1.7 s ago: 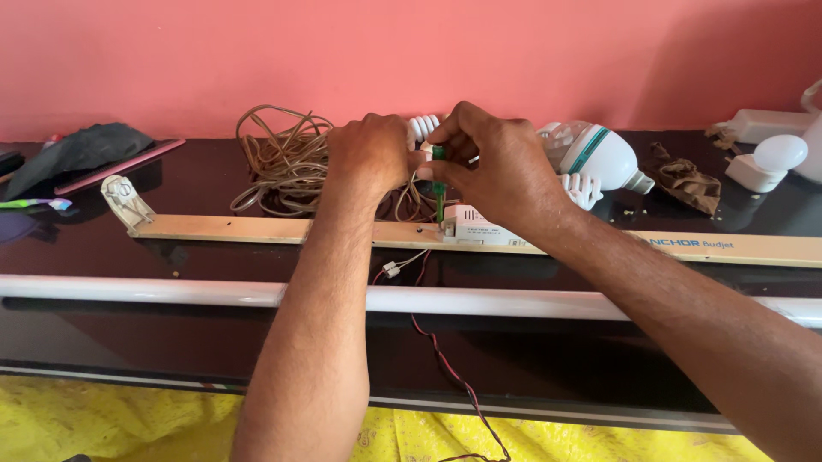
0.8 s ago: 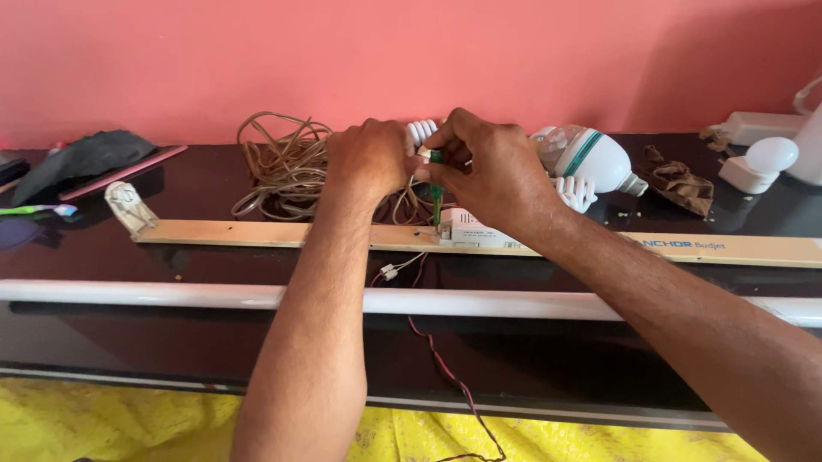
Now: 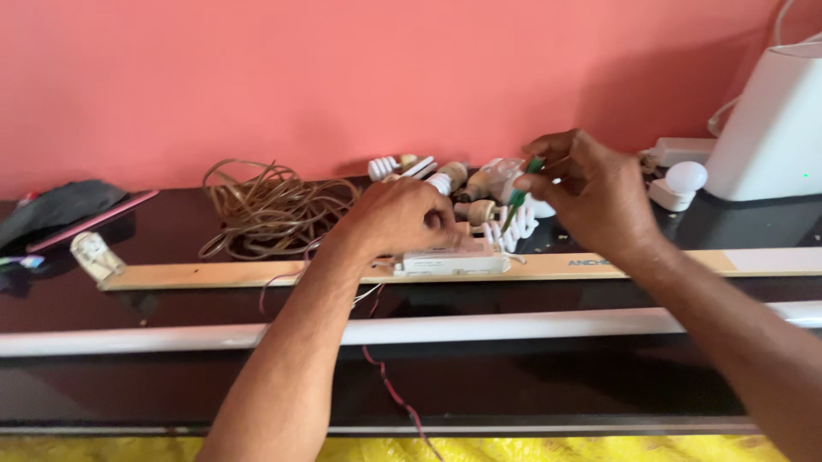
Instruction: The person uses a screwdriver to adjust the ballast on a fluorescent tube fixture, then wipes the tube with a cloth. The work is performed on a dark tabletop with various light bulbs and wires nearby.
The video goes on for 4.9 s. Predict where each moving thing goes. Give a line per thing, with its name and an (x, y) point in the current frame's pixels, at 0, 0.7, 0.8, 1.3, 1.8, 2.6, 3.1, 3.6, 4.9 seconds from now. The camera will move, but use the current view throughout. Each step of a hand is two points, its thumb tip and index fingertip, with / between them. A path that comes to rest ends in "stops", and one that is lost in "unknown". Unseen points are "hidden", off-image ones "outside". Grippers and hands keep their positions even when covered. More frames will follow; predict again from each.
green screwdriver: (519, 195) (524, 215) (523, 215) (523, 211) (526, 214) (518, 225) (518, 224) (517, 227) (512, 222)
left hand: (465, 252)/(441, 229) (469, 281)/(450, 243) (464, 281)/(448, 242) (449, 285)/(449, 247) (451, 290)/(451, 251) (458, 293)/(458, 247) (462, 294)/(463, 248) (475, 298)/(472, 253) (478, 300)/(472, 253)
right hand: (522, 181)/(534, 153) (526, 199)/(544, 177) (525, 202)/(543, 179) (527, 198)/(548, 176) (526, 195)/(547, 176) (520, 206)/(532, 191) (512, 211)/(527, 188) (504, 212)/(524, 191) (504, 198)/(498, 188)

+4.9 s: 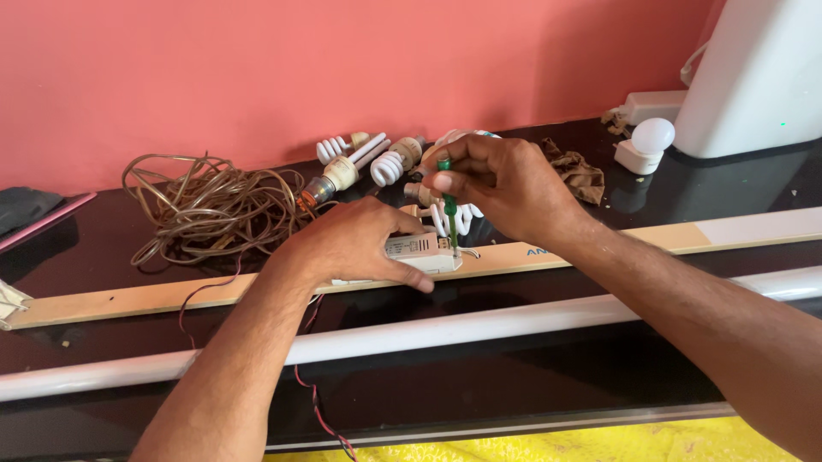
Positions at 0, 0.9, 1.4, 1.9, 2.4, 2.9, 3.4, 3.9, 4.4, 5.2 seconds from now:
left hand: (423, 295)/(421, 242) (451, 230)/(447, 216) (453, 247)/(434, 215) (454, 210)/(447, 194) (462, 203)/(458, 191) (465, 210)/(456, 190) (456, 205)/(451, 204) (470, 223)/(467, 140) (465, 204)/(452, 195) (463, 206)/(462, 192)
right hand: (438, 181)/(434, 169) (443, 188)/(445, 167) (445, 191)/(459, 171) (454, 185)/(448, 161) (451, 189)/(450, 163) (450, 186)/(448, 156) (451, 182)/(452, 155) (460, 181)/(469, 163) (455, 191)/(456, 164) (463, 182)/(460, 160)

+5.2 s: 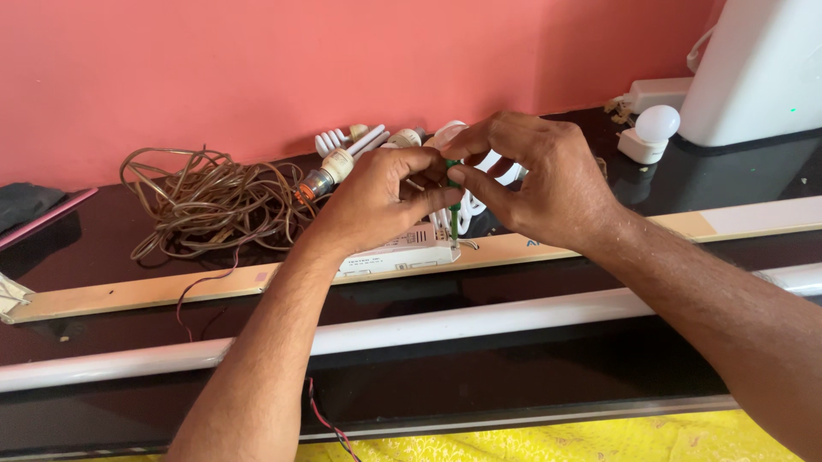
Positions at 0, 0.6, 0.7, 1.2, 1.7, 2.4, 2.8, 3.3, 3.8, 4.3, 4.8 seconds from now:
green screwdriver: (455, 207) (454, 209) (454, 208) (456, 209) (452, 210) (451, 212) (451, 209) (451, 209) (449, 205) (449, 191) (449, 195)
left hand: (460, 199)/(459, 186) (468, 199)/(452, 188) (466, 201)/(454, 188) (466, 199)/(462, 187) (473, 201)/(454, 182) (470, 202)/(455, 183) (465, 189)/(459, 174) (467, 193)/(457, 180) (457, 188)/(450, 177) (454, 173)/(452, 166) (461, 172)/(444, 154)
right hand: (459, 176)/(456, 152) (457, 174)/(466, 154) (456, 173)/(463, 153) (455, 174)/(464, 154) (451, 180)/(460, 160) (456, 175)/(459, 163) (460, 172)/(457, 160) (463, 171)/(457, 163) (458, 171)/(451, 152) (459, 156)/(449, 118) (498, 276)/(517, 241)

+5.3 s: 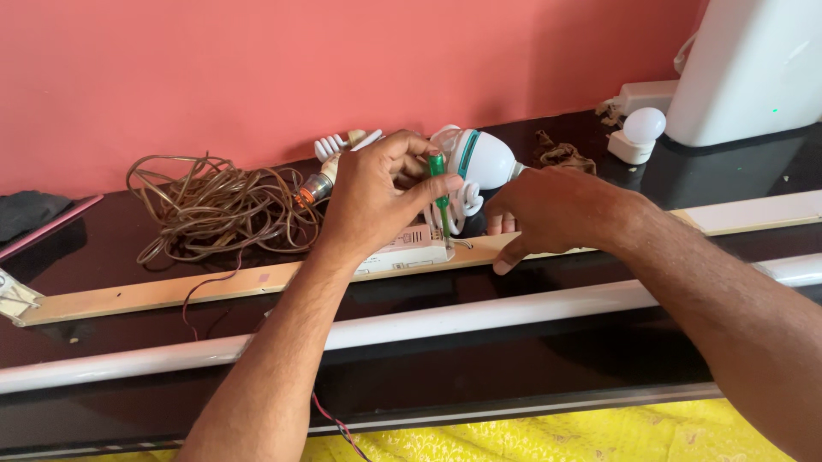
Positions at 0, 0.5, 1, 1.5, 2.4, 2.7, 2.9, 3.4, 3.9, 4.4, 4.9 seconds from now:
green screwdriver: (442, 200) (445, 203) (445, 205) (425, 174) (283, 205) (284, 200) (288, 200) (292, 203) (291, 202) (288, 208) (291, 210)
left hand: (456, 184)/(438, 157) (460, 188)/(447, 166) (459, 187)/(455, 172) (423, 150)/(419, 149) (280, 181)/(284, 169) (287, 180)/(286, 163) (293, 181)/(287, 156) (297, 185)/(289, 155) (292, 183)/(286, 155) (291, 187)/(293, 159) (294, 189)/(294, 159)
right hand: (500, 276)/(505, 236) (502, 276)/(505, 237) (500, 275)/(506, 238) (486, 272)/(494, 225) (330, 207)/(348, 199) (310, 231)/(314, 213) (306, 238)/(302, 216) (311, 224)/(308, 207) (323, 219)/(316, 199) (314, 220)/(309, 202) (312, 228)/(305, 212)

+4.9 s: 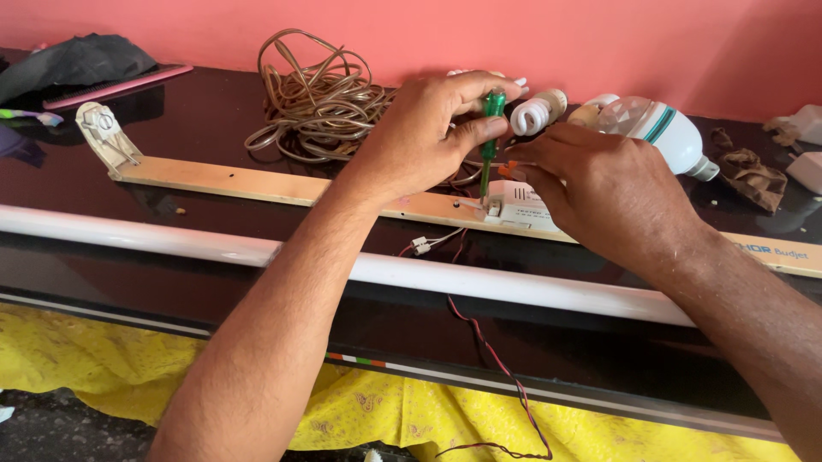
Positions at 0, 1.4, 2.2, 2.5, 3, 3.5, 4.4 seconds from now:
green screwdriver: (489, 149) (496, 155) (500, 158) (498, 156) (507, 166) stops
left hand: (505, 126)/(522, 89) (519, 138)/(523, 116) (529, 149)/(513, 125) (525, 148)/(503, 119) (530, 165)/(515, 133) (517, 155)/(513, 143) (531, 165)/(514, 139)
right hand: (520, 178)/(512, 156) (522, 230)/(504, 186) (524, 234)/(509, 188) (546, 122)/(563, 89) (511, 133)/(530, 118) (521, 126)/(526, 110) (516, 132)/(533, 117)

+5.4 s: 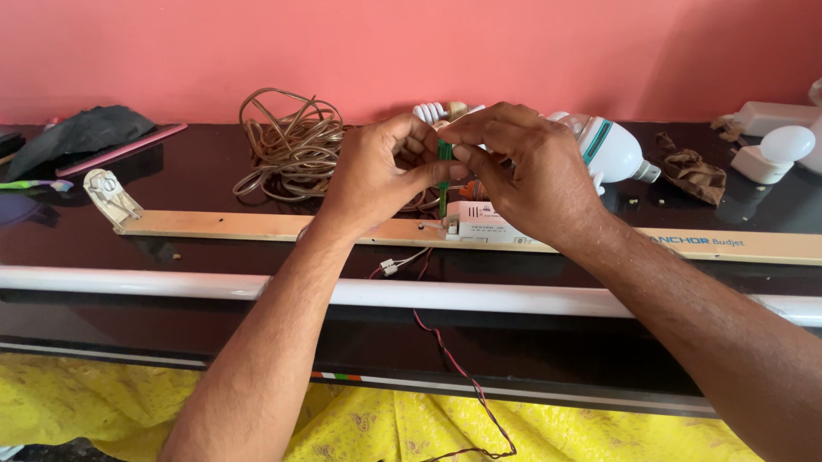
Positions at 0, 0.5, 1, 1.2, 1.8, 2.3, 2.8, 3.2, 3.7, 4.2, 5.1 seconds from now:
left hand: (456, 170)/(446, 151) (455, 168)/(447, 156) (452, 168)/(459, 114) (448, 169)/(443, 88) (464, 183)/(456, 145) (465, 171)/(447, 162) (455, 166)/(456, 121) (454, 154)/(449, 130) (467, 154)/(460, 143) (458, 154)/(453, 144) (479, 172)/(469, 153)
right hand: (461, 153)/(448, 132) (462, 154)/(447, 132) (460, 157)/(454, 136) (458, 159)/(460, 135) (457, 154)/(459, 139) (463, 171)/(494, 158) (481, 243)/(480, 203) (481, 242)/(479, 206) (480, 243)/(480, 205) (480, 243)/(481, 206) (474, 220)/(485, 192)

